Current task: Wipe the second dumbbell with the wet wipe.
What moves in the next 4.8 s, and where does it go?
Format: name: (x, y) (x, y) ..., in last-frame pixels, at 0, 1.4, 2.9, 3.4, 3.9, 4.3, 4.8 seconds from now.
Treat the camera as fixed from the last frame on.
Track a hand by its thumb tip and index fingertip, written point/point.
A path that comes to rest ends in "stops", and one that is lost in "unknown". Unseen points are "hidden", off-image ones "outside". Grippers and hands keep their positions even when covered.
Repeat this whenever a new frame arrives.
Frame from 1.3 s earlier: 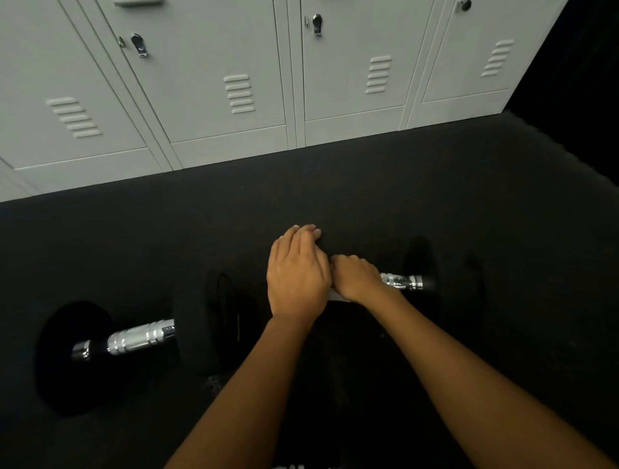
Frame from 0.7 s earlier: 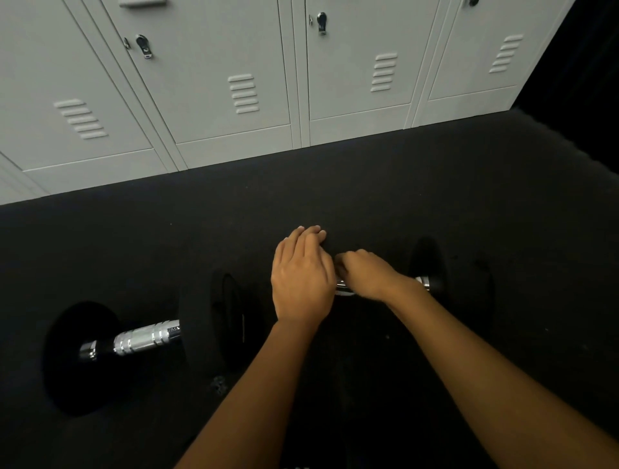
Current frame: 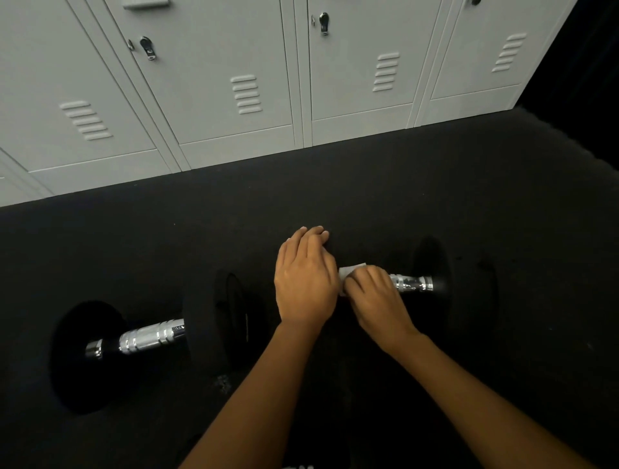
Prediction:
white wet wipe: (350, 273) (346, 286) (348, 279) (350, 271) (361, 281) (368, 275) (360, 278)
right hand: (353, 294)/(346, 286) (341, 274)/(336, 275) (355, 291)/(351, 283) (347, 294)/(340, 288) (366, 294)/(361, 284) (363, 263)/(364, 266) (359, 260)/(360, 270)

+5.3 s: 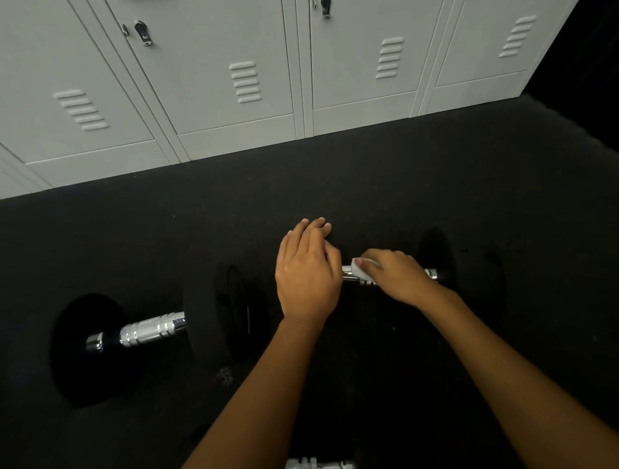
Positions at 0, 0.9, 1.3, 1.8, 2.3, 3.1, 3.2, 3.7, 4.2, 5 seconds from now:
white wet wipe: (362, 270) (350, 278) (364, 274) (389, 275) (396, 277) (409, 278) (405, 278) (413, 274) (422, 274) (417, 277)
left hand: (323, 240)/(326, 227) (326, 240)/(328, 228) (340, 244)/(343, 223) (382, 289)/(384, 243) (390, 275)/(397, 249) (405, 274)/(412, 255) (403, 269)/(408, 255) (412, 258)/(411, 262) (416, 261)/(416, 259) (417, 255)/(407, 275)
right hand: (355, 257)/(357, 263) (344, 278)/(344, 271) (368, 293)/(363, 271) (414, 257)/(397, 227) (449, 232)/(448, 222) (454, 230)/(447, 220) stops

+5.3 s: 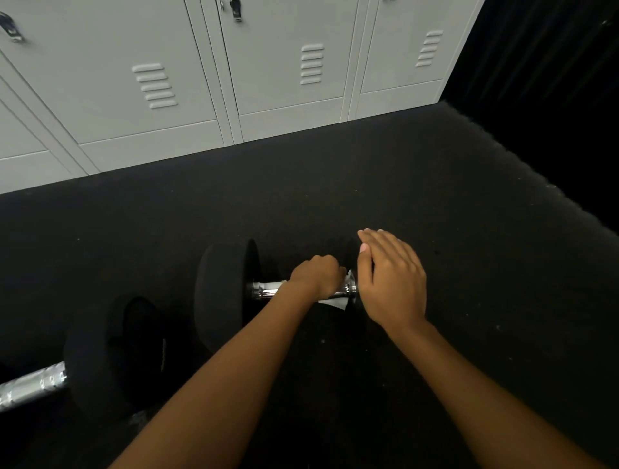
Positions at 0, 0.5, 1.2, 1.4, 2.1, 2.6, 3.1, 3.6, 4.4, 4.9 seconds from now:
white wet wipe: (339, 296) (340, 297) (343, 291) (346, 290) (351, 290) (347, 298) (346, 299) (348, 288) (347, 290) (340, 291)
left hand: (344, 266)/(335, 286) (347, 275)/(339, 285) (344, 289)/(347, 270) (351, 289)/(349, 269) (347, 312)/(352, 299) (339, 314)/(345, 300) (338, 311)/(345, 298) (343, 297)/(349, 279) (348, 274)/(341, 286) (340, 274)/(336, 279)

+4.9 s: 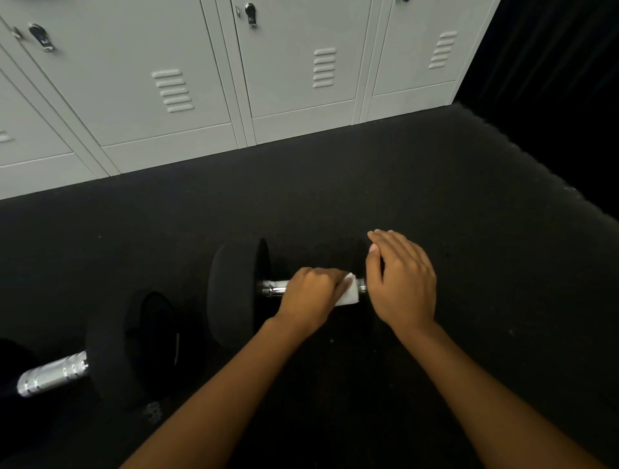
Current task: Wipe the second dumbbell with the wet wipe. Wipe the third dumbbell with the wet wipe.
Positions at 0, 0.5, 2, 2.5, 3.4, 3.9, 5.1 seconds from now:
white wet wipe: (348, 290) (353, 291) (318, 279) (211, 363) outside outside outside
left hand: (349, 273)/(345, 279) (355, 281)/(354, 278) (328, 278)/(328, 262) (225, 369)/(229, 342) outside outside/(139, 445) outside/(145, 451)
right hand: (375, 247)/(373, 234) (375, 247)/(373, 234) (342, 269)/(343, 268) (226, 352)/(221, 380) outside outside outside

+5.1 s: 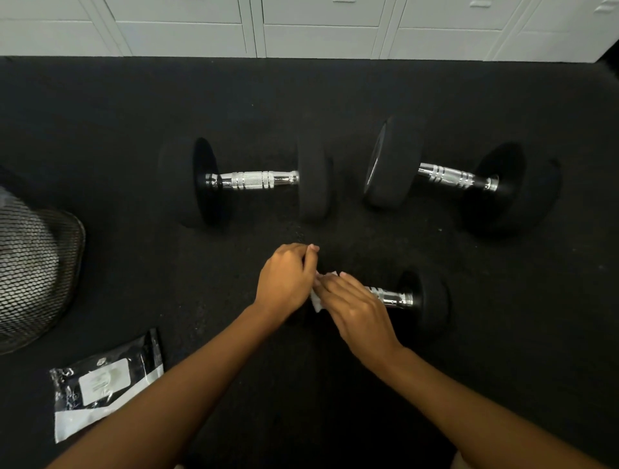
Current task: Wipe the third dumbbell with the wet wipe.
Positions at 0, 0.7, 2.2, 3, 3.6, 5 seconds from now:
white wet wipe: (319, 294) (326, 290) (325, 293) (332, 292) stops
right hand: (327, 301)/(316, 283) (318, 278)/(319, 286) (334, 298)/(327, 291) (327, 286)/(324, 276) (336, 289)/(331, 280) (345, 308)/(342, 299)

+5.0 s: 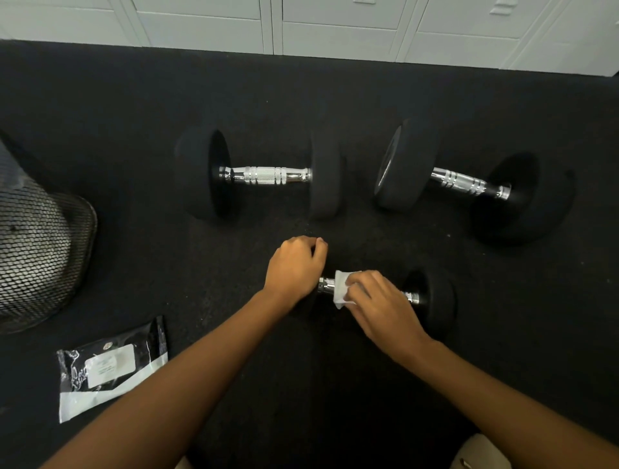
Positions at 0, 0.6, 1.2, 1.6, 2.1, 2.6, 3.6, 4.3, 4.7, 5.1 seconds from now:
white wet wipe: (342, 288) (346, 292) (350, 290) (342, 291) (351, 296) (368, 299) (390, 291) (404, 286) (401, 287) (394, 293)
left hand: (321, 235)/(324, 250) (322, 235)/(323, 251) (322, 236)/(321, 251) (321, 237)/(321, 252) (337, 251)/(330, 261) (376, 298)/(373, 281) (386, 284)/(386, 275) (400, 276)/(398, 275) (402, 275)/(403, 269) (396, 289)/(402, 273)
right hand: (351, 307)/(348, 299) (349, 293)/(345, 290) (344, 277)/(335, 273) (338, 278)/(333, 276) (354, 290)/(348, 272) (422, 301)/(401, 269) (420, 295)/(422, 263) (423, 273)/(421, 256) (422, 276)/(420, 257) (420, 280)/(419, 256)

